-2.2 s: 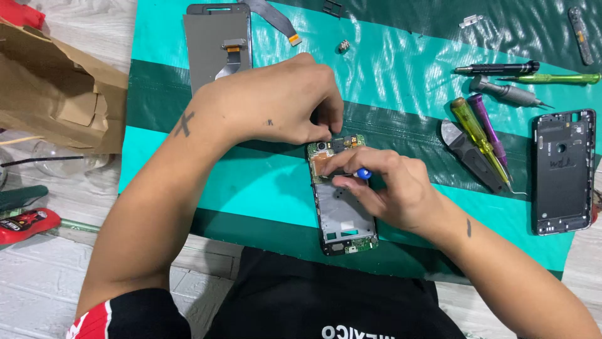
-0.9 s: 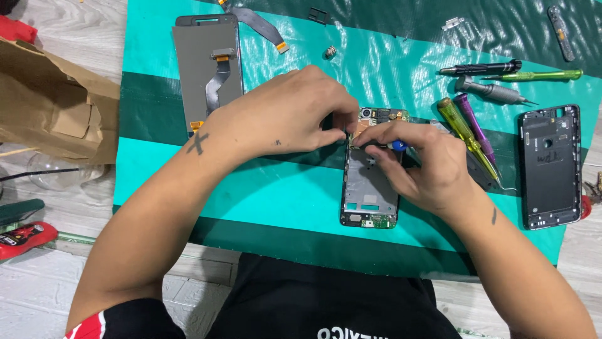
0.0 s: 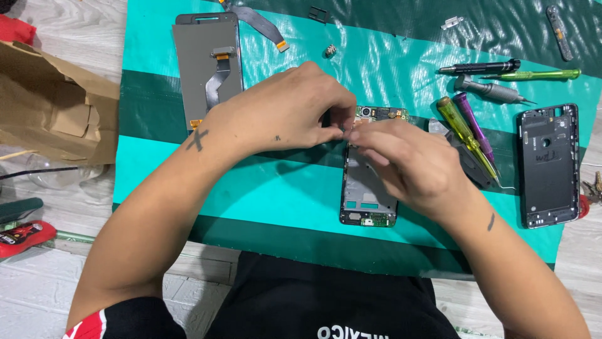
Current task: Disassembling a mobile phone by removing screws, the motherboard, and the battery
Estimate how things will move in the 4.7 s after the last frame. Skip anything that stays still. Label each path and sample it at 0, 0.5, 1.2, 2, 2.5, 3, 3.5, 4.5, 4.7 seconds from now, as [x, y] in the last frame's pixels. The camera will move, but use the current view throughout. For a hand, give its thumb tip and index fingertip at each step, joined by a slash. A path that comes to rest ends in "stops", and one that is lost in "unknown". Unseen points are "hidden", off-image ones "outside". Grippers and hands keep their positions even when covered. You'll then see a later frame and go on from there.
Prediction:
black screwdriver with blue cap: [375, 144] [369, 143] [370, 142] [369, 138] [378, 127] [377, 126] hidden hidden hidden
left hand: [340, 129]/[335, 131] [339, 133]/[334, 134] [332, 131]/[334, 136] [337, 130]/[344, 129] [345, 116]/[348, 109] [344, 118]/[335, 118] [351, 111]/[345, 111] [346, 119]/[347, 120] [343, 117]/[347, 124]
right hand: [367, 153]/[359, 138] [367, 146]/[356, 126] [357, 144]/[364, 124] [364, 140]/[362, 125] [378, 130]/[380, 105] [378, 127]/[384, 104] [361, 144]/[354, 133] [362, 149]/[345, 144] [348, 150]/[350, 138]

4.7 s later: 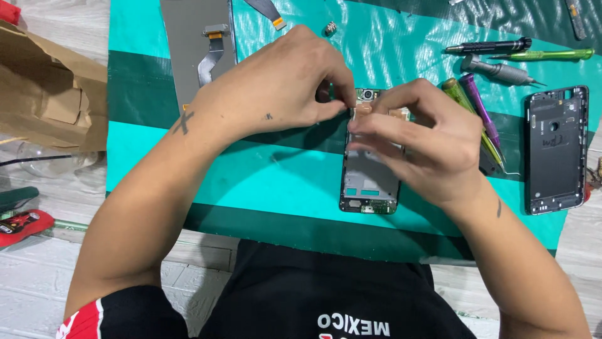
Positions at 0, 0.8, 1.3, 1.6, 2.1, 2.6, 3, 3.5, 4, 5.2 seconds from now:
phone midframe with motherboard: [372, 153] [377, 154] [381, 158] [382, 161] [384, 162] [387, 162] [384, 160] [380, 158] stops
left hand: [344, 99]/[348, 107] [356, 125]/[345, 126] [343, 130]/[337, 129] [346, 143]/[334, 131] [348, 141]/[337, 138] [351, 143]/[344, 136] [360, 142]/[346, 136] outside outside [188, 36]/[153, 51]
right hand: [350, 134]/[353, 121] [352, 146]/[355, 123] [369, 133]/[364, 121] [369, 143]/[360, 130] [380, 146]/[366, 139] [384, 175]/[367, 162] [412, 139]/[398, 133] [393, 145]/[391, 135] [396, 144]/[394, 137] [436, 107]/[442, 118]

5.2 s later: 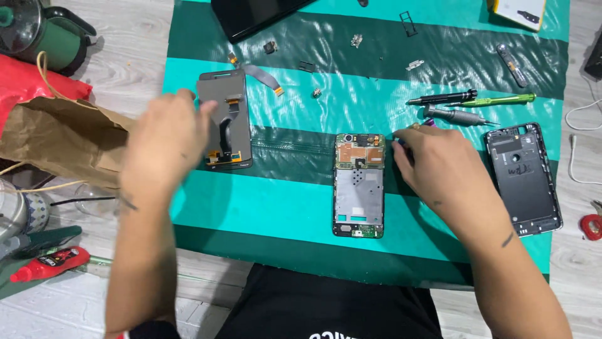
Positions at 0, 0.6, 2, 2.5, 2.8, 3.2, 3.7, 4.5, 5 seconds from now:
phone midframe with motherboard: [359, 186] [359, 186] [415, 140] [426, 137] [431, 138] [435, 151] [383, 170] [380, 165] [343, 186]
phone display panel with flex cable: [225, 120] [209, 145] [330, 124] [314, 66] [296, 65] [232, 99] [245, 85] [254, 87] [241, 83]
black screwdriver with blue cap: [400, 144] [399, 137] hidden hidden hidden [406, 173] stops
left hand: [213, 103]/[189, 114] [230, 169]/[189, 132] [324, 141]/[327, 106] [297, 94]/[289, 62] [277, 79]/[247, 52] [214, 59]/[235, 25] [241, 55]/[260, 40] [230, 49]/[253, 6] [209, 52]/[279, 24]
right hand: [398, 145]/[405, 153] [387, 142]/[397, 126] [430, 120]/[439, 80] [438, 109]/[452, 83] [441, 110]/[450, 107] [433, 166]/[430, 164] [344, 235]/[334, 232] [344, 227]/[329, 226] [355, 243]/[341, 240]

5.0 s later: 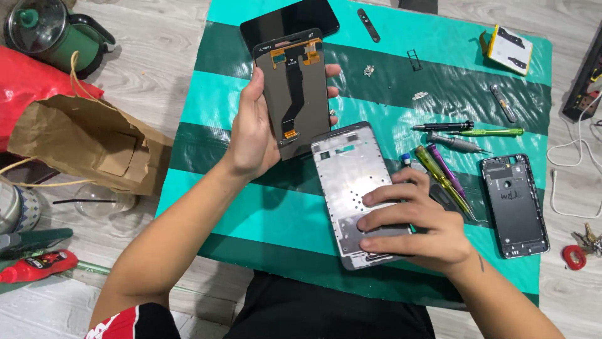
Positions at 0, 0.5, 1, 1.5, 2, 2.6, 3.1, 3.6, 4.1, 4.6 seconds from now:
phone midframe with motherboard: [362, 195] [391, 168] [416, 180] [396, 188] [389, 191] [422, 163] [476, 137] [444, 140] [455, 141] [442, 147]
phone display panel with flex cable: [296, 96] [292, 100] [319, 151] [333, 133] [330, 128] [346, 128] [373, 179] [349, 191] [359, 182] [358, 186]
left hand: [259, 69]/[316, 50] [261, 71]/[319, 59] [317, 127]/[343, 120] [312, 104]/[357, 105] [337, 173]/[350, 91] [329, 129]/[367, 124] [361, 184]/[370, 162] [338, 190]/[340, 156] [361, 212]/[342, 154] [369, 213]/[358, 152]
right hand: [374, 245]/[361, 242] [410, 212]/[424, 200] [428, 155]/[425, 148] [408, 151]/[403, 145] [396, 154]/[390, 147] [451, 134]/[454, 125] [517, 107]/[532, 90] [474, 108]/[499, 96] [487, 107]/[511, 93] [467, 114]/[492, 99]

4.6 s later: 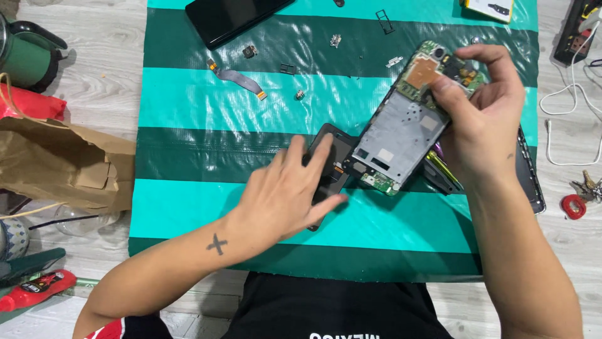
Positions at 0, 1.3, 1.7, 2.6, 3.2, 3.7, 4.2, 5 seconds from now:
phone midframe with motherboard: [414, 118] [355, 152] [349, 156] [351, 150] [337, 162] [317, 173] [310, 180] [319, 178]
phone display panel with flex cable: [331, 171] [303, 183] [300, 184] [296, 198] [293, 203] [306, 176] [307, 182] [319, 184]
left hand: [347, 199]/[327, 135] [308, 184]/[311, 182] [307, 186]/[318, 183] [304, 179]/[317, 169] [316, 194]/[321, 189] [318, 198]/[323, 194] [318, 189]/[323, 183] [327, 206]/[306, 147]
right hand: [436, 77]/[463, 57] [372, 118]/[392, 99] [366, 123]/[383, 105] [365, 116]/[387, 105] [349, 131]/[361, 115] [329, 149]/[333, 125] [326, 155]/[326, 130] [355, 174]/[344, 134]

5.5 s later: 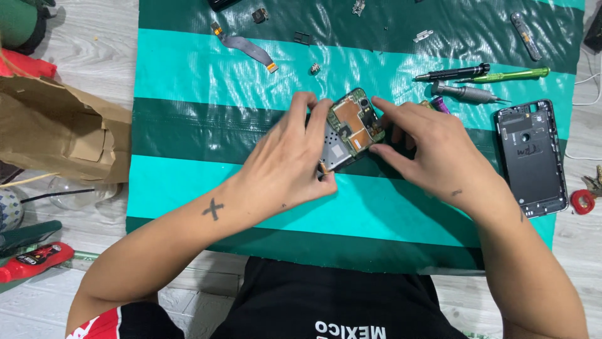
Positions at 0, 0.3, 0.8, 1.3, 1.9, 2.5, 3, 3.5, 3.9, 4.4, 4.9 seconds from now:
phone midframe with motherboard: [327, 148] [325, 148] [316, 147] [315, 154] [318, 158] [332, 161] [359, 142] [355, 148] [355, 147] [357, 157] [357, 164]
phone display panel with flex cable: [329, 155] [329, 156] [319, 153] [315, 157] [318, 160] [332, 164] [358, 145] [355, 150] [355, 149] [357, 159] [357, 166]
left hand: [323, 166]/[329, 108] [328, 173]/[322, 108] [321, 172]/[325, 106] [317, 185]/[324, 119] [315, 193]/[324, 131] [337, 167]/[343, 151] [360, 148]/[359, 93] [355, 146]/[360, 113] [352, 147]/[355, 114] [355, 160]/[361, 130] [353, 168]/[363, 138]
right hand: [376, 148]/[371, 100] [376, 148]/[373, 101] [371, 165]/[366, 103] [360, 176]/[350, 116] [360, 180]/[337, 122] [396, 171]/[363, 121] [376, 143]/[374, 113] [379, 137]/[371, 122] [377, 141]/[392, 113] [382, 150]/[394, 139] [379, 153]/[394, 167]

